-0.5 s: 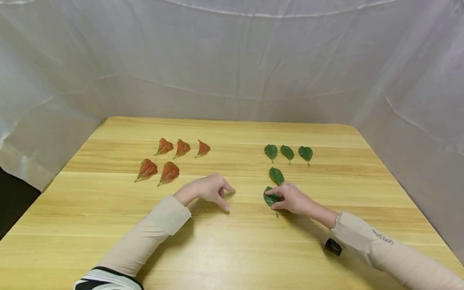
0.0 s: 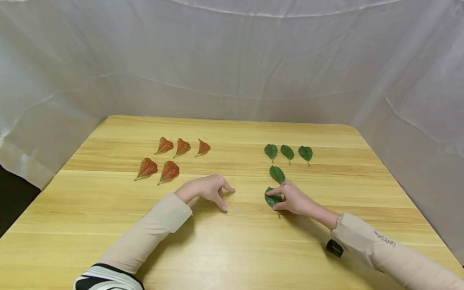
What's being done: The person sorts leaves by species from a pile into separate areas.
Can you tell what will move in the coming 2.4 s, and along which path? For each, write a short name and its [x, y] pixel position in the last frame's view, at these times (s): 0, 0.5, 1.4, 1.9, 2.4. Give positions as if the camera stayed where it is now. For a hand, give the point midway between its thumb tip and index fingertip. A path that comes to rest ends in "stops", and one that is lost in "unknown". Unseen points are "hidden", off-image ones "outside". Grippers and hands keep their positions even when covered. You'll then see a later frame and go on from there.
large green leaf: [273, 198] [272, 198] [287, 182] [295, 176] [296, 178]
right hand: [271, 201] [271, 201] [291, 181] [301, 174] [301, 178]

